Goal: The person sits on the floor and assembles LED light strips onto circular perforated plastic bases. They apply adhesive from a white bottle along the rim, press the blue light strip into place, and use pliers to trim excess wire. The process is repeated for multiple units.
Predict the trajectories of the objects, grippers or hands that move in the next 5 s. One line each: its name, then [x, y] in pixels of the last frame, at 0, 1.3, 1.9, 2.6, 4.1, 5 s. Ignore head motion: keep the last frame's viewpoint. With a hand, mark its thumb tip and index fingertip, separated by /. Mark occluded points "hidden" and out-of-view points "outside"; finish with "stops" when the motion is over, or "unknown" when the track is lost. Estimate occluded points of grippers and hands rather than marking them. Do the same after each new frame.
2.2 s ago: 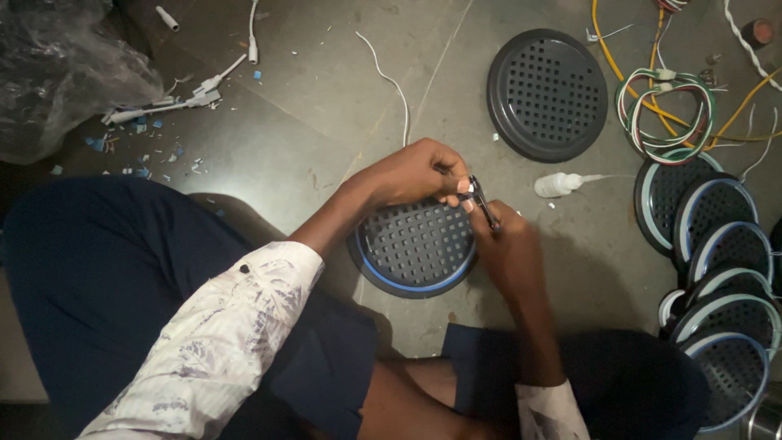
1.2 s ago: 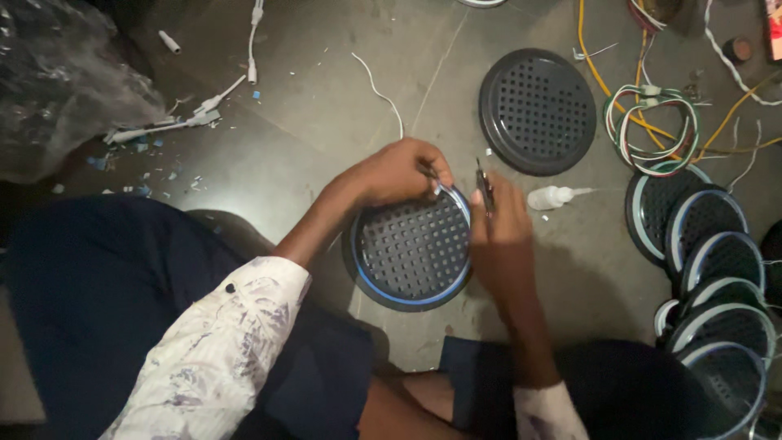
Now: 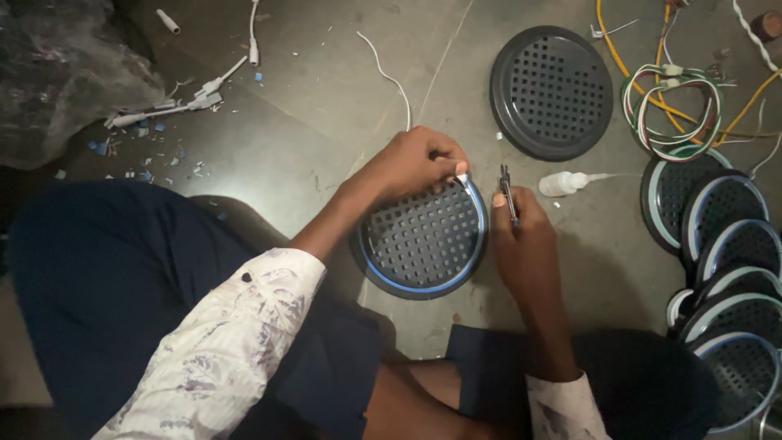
red-handled cutting pliers: [508, 198] [489, 189] [490, 191] [505, 180] [517, 166] [549, 85]
blue LED light strip: [481, 220] [475, 219] [476, 221] [476, 221] [478, 209] [457, 174]
left hand: [462, 170]/[461, 171] [474, 170]/[470, 166] [471, 171]/[471, 169] [474, 174]/[470, 170] [428, 160]/[438, 160] [414, 150]/[412, 147]
right hand: [501, 197]/[502, 197] [483, 196]/[489, 188] [475, 188]/[494, 207] [482, 178]/[489, 177] [506, 159]/[515, 144] [470, 184]/[470, 169]

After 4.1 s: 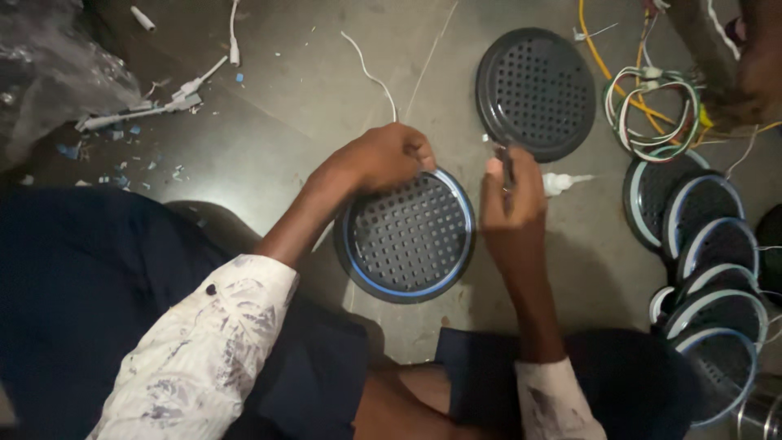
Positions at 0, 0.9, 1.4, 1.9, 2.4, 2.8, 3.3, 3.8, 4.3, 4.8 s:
red-handled cutting pliers: [506, 171] [535, 88] stops
white adhesive bottle: [556, 183] [556, 183] [556, 183] [556, 183] [556, 183] [556, 183] [556, 183] [552, 175] [504, 200] [484, 195]
blue LED light strip: [468, 214] [447, 180] [449, 176] [434, 170] [430, 171] [433, 171] [460, 190] [461, 190] [455, 187] [452, 189]
left hand: [417, 166]/[427, 165] [402, 156]/[400, 153] [392, 161]/[399, 154] [392, 167]/[410, 158] [397, 161]/[411, 156] [397, 162]/[414, 157] [392, 164]/[415, 157] [389, 166]/[418, 152] [382, 167]/[412, 157] [385, 165]/[412, 157]
right hand: [495, 165]/[504, 149] [459, 190]/[459, 175] [461, 189]/[456, 168] [461, 197]/[439, 171] [462, 199]/[439, 169] [461, 198]/[438, 168] [514, 217]/[527, 225] [543, 184]/[552, 172] [498, 217]/[510, 192] [484, 210]/[490, 188]

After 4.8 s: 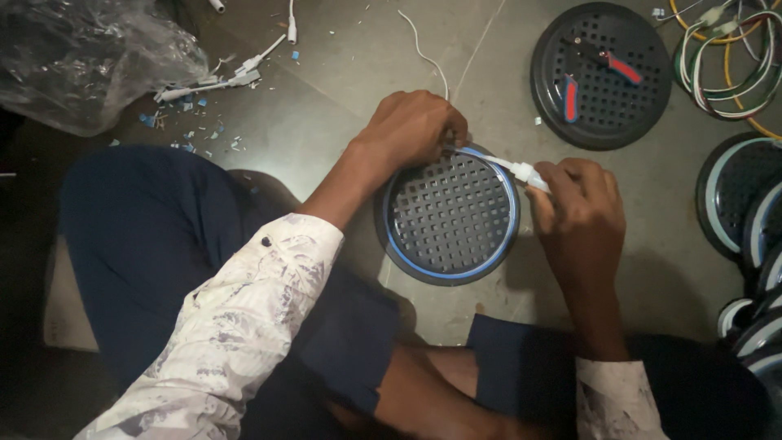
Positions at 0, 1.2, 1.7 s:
right hand: [533, 191]/[541, 169] [545, 196]/[557, 178] [546, 197]/[554, 180]

